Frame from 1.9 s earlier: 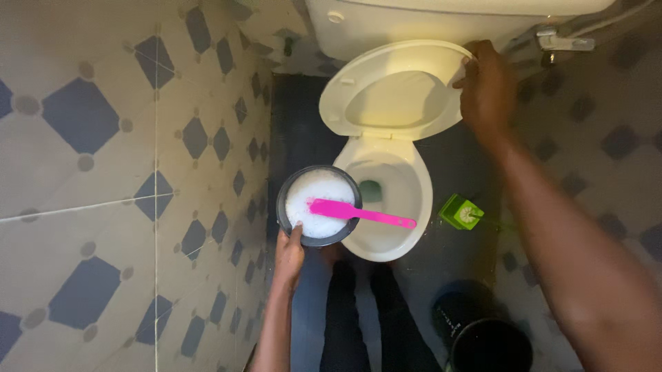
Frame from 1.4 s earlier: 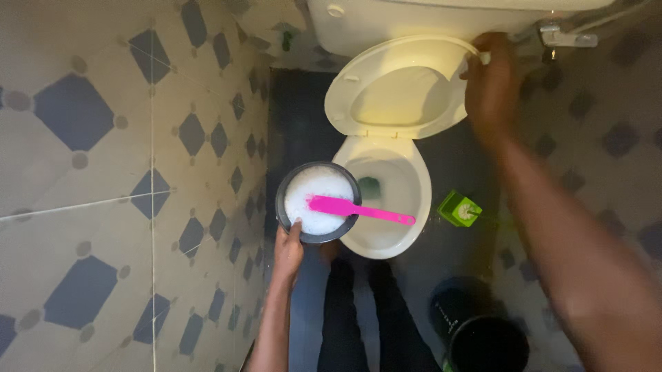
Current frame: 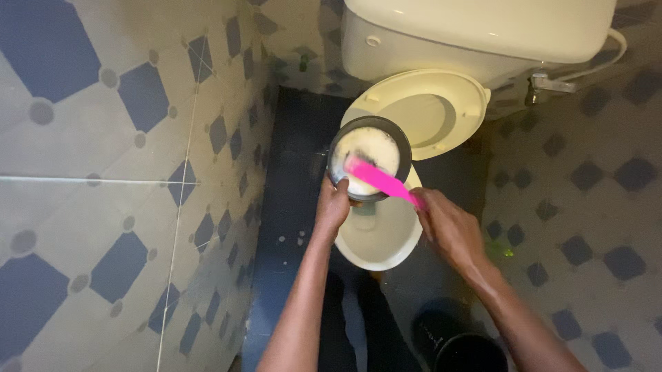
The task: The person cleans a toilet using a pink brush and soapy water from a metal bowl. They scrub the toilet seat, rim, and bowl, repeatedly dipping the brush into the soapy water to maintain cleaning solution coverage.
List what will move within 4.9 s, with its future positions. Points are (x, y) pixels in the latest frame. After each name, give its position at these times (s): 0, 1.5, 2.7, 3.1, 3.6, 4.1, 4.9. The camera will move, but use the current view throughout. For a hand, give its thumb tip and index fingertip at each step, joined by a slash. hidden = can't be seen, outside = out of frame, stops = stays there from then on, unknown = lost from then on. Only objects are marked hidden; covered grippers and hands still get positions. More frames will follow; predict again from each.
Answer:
dark bowl of soapy water: (369, 158) (347, 181) (402, 38) outside outside outside outside
pink scrub brush: (391, 185) (443, 88) (448, 102) (512, 79) (513, 101) (509, 123) (455, 166)
white toilet seat with lid: (418, 114) (418, 114) (418, 114) (418, 114) (418, 114) (418, 114) (434, 83)
left hand: (345, 180)/(339, 167) (337, 204)/(336, 195) (386, 59)/(389, 61) outside/(432, 0) outside outside (405, 53)/(406, 26)
right hand: (415, 210)/(416, 191) (469, 100)/(462, 101) (464, 114)/(459, 112) (524, 117)/(517, 109) (527, 134)/(518, 126) (522, 153)/(513, 146) (442, 186)/(436, 186)

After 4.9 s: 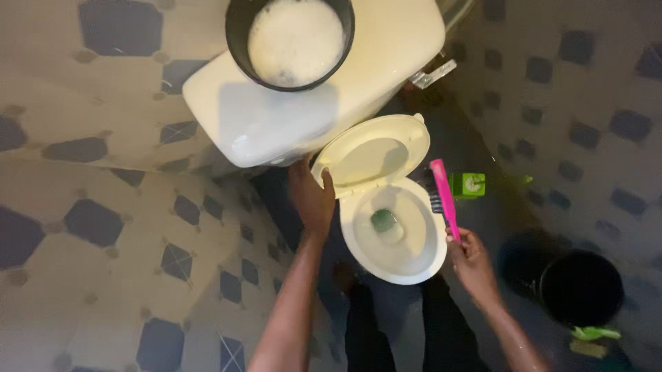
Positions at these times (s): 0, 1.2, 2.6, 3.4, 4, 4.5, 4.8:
pink scrub brush: (448, 207) (463, 204) (436, 202) (379, 158) (403, 151) stops
left hand: (325, 171)/(308, 153) (360, 141)/(359, 140) (348, 151)/(349, 142) (351, 141)/(351, 136) (349, 145)/(349, 134) (342, 152)/(344, 135) (346, 151)/(346, 138)
right hand: (449, 240)/(446, 236) (453, 235)/(449, 234) (432, 238)/(427, 233) (380, 184)/(375, 193) (392, 188)/(391, 183) (395, 184)/(391, 188) (399, 179)/(394, 187)

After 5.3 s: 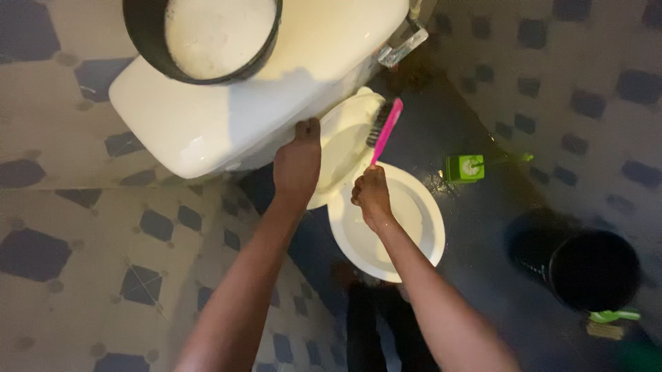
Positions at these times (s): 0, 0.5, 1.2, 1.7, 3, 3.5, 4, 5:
pink scrub brush: (381, 143) (361, 144) (368, 142) (370, 142) (389, 144) (332, 150) (331, 164) (381, 131)
left hand: (309, 145)/(308, 122) (309, 144)/(307, 124) (309, 141)/(308, 125) (306, 142)/(303, 125) (301, 145)/(298, 128) (296, 149)/(295, 135) (306, 139)/(305, 123) (304, 143)/(305, 124)
right hand: (365, 166)/(363, 173) (356, 173)/(352, 180) (365, 173)/(361, 183) (371, 173)/(367, 171) (383, 166)/(372, 172) (323, 184)/(314, 198) (330, 193)/(328, 197) (364, 162)/(360, 171)

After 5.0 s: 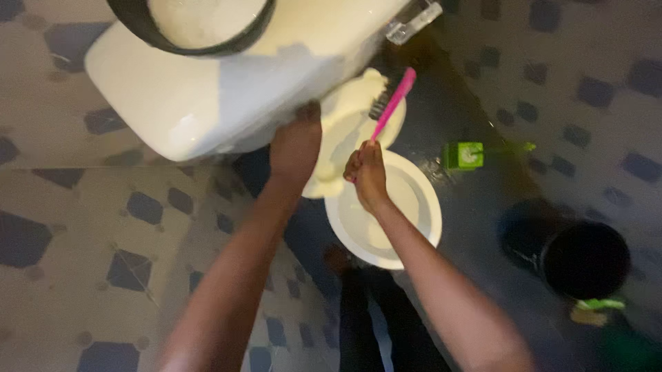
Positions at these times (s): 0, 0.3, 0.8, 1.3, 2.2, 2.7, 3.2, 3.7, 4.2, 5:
pink scrub brush: (386, 117) (396, 138) (428, 172) (429, 167) (425, 175) (423, 174) (420, 174) (396, 150) (372, 131) (392, 165)
left hand: (307, 127)/(308, 108) (308, 137)/(308, 112) (312, 133)/(314, 105) (309, 137)/(315, 110) (311, 135)/(317, 110) (317, 130)/(317, 115) (326, 124)/(326, 108) (336, 140)/(319, 105) (322, 129)/(319, 107) (321, 129)/(315, 108)
right hand: (367, 149)/(363, 158) (380, 154)/(378, 161) (418, 187)/(414, 191) (419, 184)/(415, 191) (414, 194)/(412, 199) (415, 192)/(413, 200) (415, 191)/(409, 202) (392, 170)/(383, 183) (358, 156)/(351, 167) (387, 185)/(383, 193)

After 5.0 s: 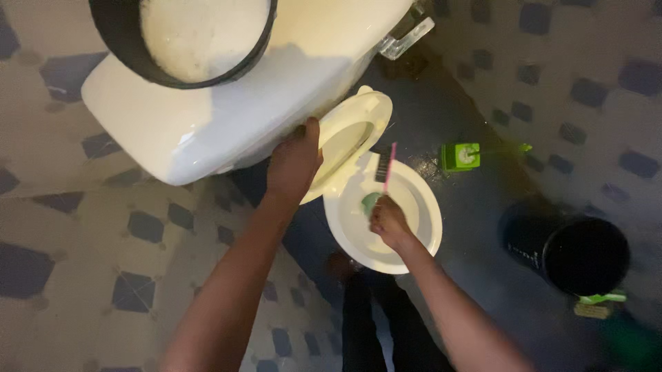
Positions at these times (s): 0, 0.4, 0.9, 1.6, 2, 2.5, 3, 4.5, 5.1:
pink scrub brush: (387, 179) (422, 85) outside outside outside outside (403, 176) (377, 171) (383, 159)
white toilet seat with lid: (341, 144) (340, 137) (328, 134) (323, 141) (322, 137) (323, 134) (335, 140) (342, 149) (342, 149)
left hand: (316, 147)/(310, 127) (310, 132)/(309, 123) (305, 129)/(302, 114) (304, 127)/(302, 117) (306, 127)/(302, 111) (302, 125)/(300, 109) (306, 133)/(304, 122) (308, 147)/(307, 130) (314, 155)/(307, 128)
right hand: (382, 199)/(378, 207) (439, 145)/(442, 140) outside outside outside outside (401, 196)/(392, 190) (369, 192)/(375, 176) (368, 174)/(375, 158)

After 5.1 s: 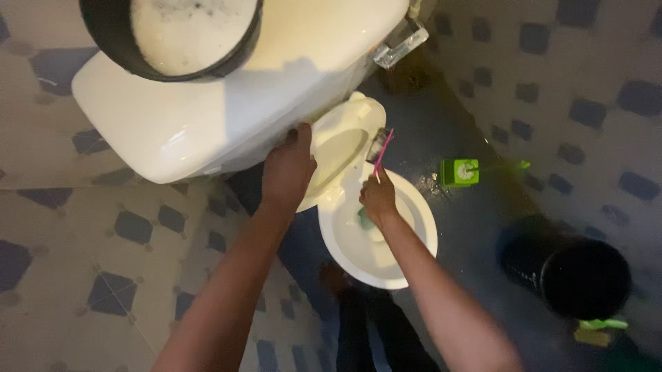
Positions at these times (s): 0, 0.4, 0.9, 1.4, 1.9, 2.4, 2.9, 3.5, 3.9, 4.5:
pink scrub brush: (380, 162) (381, 161) (380, 162) (372, 167) (364, 172) (363, 152) (367, 165) (370, 169) (369, 179) (378, 169)
right hand: (365, 177)/(372, 162) (370, 177)/(375, 162) (369, 180)/(378, 163) (359, 188)/(369, 172) (356, 199)/(365, 181) (349, 190)/(364, 164) (357, 201)/(367, 175) (357, 191)/(368, 177) (351, 207)/(367, 185) (362, 201)/(374, 184)

